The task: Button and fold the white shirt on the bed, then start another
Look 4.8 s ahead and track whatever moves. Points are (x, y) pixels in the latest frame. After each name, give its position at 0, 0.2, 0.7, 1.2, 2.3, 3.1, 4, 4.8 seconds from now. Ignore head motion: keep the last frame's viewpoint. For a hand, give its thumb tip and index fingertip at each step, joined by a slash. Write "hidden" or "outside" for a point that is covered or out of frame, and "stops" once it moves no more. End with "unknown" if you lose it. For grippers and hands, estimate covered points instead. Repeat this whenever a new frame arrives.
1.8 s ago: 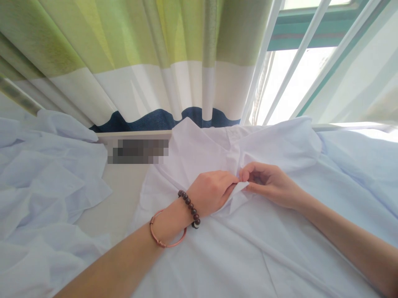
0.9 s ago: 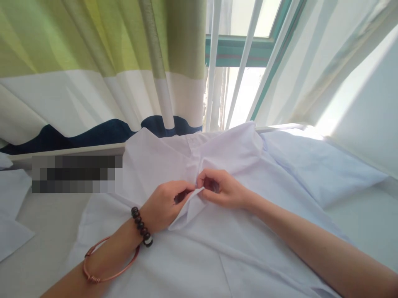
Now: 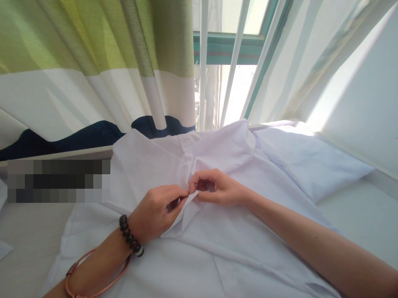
left hand: (186, 197)/(189, 201) (187, 197)/(190, 200) (187, 197)/(189, 204) (188, 198)/(191, 204) (180, 202)/(183, 207) (180, 195)/(184, 199) (185, 195)/(185, 190) (183, 191)/(183, 193)
right hand: (196, 199)/(193, 196) (194, 198)/(193, 194) (194, 203)/(191, 198) (196, 202)/(192, 198) (187, 205)/(184, 210) (189, 197)/(180, 198) (190, 189)/(191, 185) (198, 239)/(186, 194)

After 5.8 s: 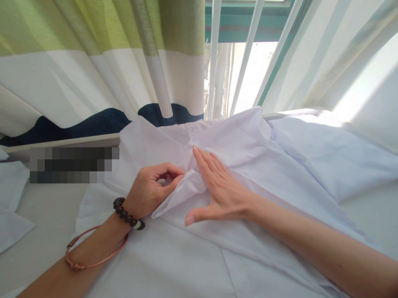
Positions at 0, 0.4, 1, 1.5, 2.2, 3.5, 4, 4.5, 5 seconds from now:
white button-up shirt: (203, 222) (204, 222) (204, 222) (203, 223) (203, 223) (203, 226) (204, 226) (201, 231) (204, 236)
left hand: (185, 177)/(184, 180) (185, 178)/(184, 181) (184, 179)/(184, 182) (183, 179)/(186, 182) (189, 190)/(190, 189) (184, 180)/(186, 191) (188, 198)/(192, 193) (186, 196)/(194, 196) (192, 189)/(192, 199)
right hand: (184, 227)/(191, 151) (185, 221)/(191, 151) (187, 198)/(188, 156) (191, 189)/(192, 181) (192, 192)/(200, 201) (189, 195)/(193, 196) (200, 186)/(199, 190) (204, 171)/(203, 163) (202, 172)/(201, 158)

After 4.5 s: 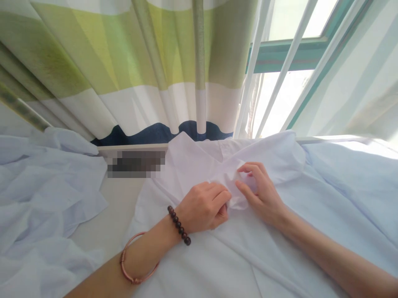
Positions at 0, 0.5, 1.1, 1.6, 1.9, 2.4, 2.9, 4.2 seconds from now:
white button-up shirt: (235, 238) (236, 243) (235, 242) (234, 240) (234, 237) (235, 234) (235, 234) (227, 228)
left hand: (221, 203)/(227, 204) (229, 198)/(226, 207) (228, 198)/(232, 202) (233, 205)/(232, 180) (236, 214)/(232, 182) (232, 207)/(223, 206) (232, 206)/(218, 212) (214, 186)/(217, 167)
right hand: (239, 183)/(238, 176) (236, 184)/(235, 171) (239, 178)/(241, 171) (241, 178)/(242, 168) (248, 173)/(242, 168) (244, 177)/(235, 179) (242, 179)/(233, 181) (259, 176)/(256, 180)

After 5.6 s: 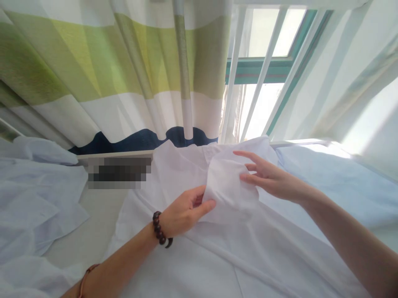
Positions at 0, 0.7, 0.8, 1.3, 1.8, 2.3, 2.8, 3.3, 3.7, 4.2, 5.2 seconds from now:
white button-up shirt: (218, 231) (217, 238) (216, 239) (207, 243) (209, 235) (216, 236) (217, 237) (215, 245) (207, 261) (211, 233) (215, 236)

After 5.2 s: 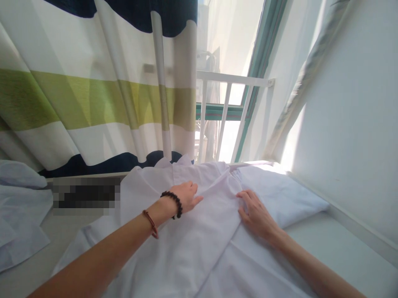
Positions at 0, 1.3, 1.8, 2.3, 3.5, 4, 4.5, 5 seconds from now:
white button-up shirt: (183, 248) (185, 237) (188, 237) (188, 233) (189, 226) (189, 227) (190, 224) (190, 228)
left hand: (202, 196)/(196, 194) (214, 179)/(211, 179) (219, 167)/(215, 160) (212, 160)/(209, 158) unknown
right hand: (243, 206)/(235, 198) (238, 198)/(234, 185) (237, 195)/(234, 188) (245, 188)/(242, 188) (243, 192)/(237, 186) (239, 196)/(237, 196) (245, 189)/(244, 191) (248, 193)/(244, 193)

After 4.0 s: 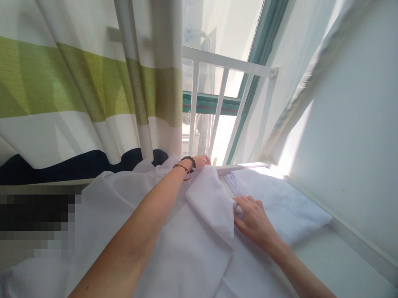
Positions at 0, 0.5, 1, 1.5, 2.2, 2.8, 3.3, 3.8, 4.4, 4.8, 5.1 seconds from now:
white button-up shirt: (170, 253) (171, 250) (171, 253) (175, 277) outside outside outside outside outside outside (157, 276)
left hand: (210, 164)/(209, 162) (209, 161)/(207, 159) (211, 164)/(210, 161) (183, 208)/(175, 209) (138, 277)/(145, 234) outside outside outside outside/(142, 287) (173, 237)/(173, 221) (201, 170)/(198, 168)
right hand: (233, 211)/(230, 210) (241, 203)/(240, 205) (244, 207)/(240, 207) (245, 229)/(227, 209) (199, 255)/(195, 231) (175, 228)/(168, 217) (151, 252)/(154, 223) (159, 266)/(164, 230) (188, 258)/(191, 224) (242, 220)/(230, 204) (235, 212)/(226, 207)

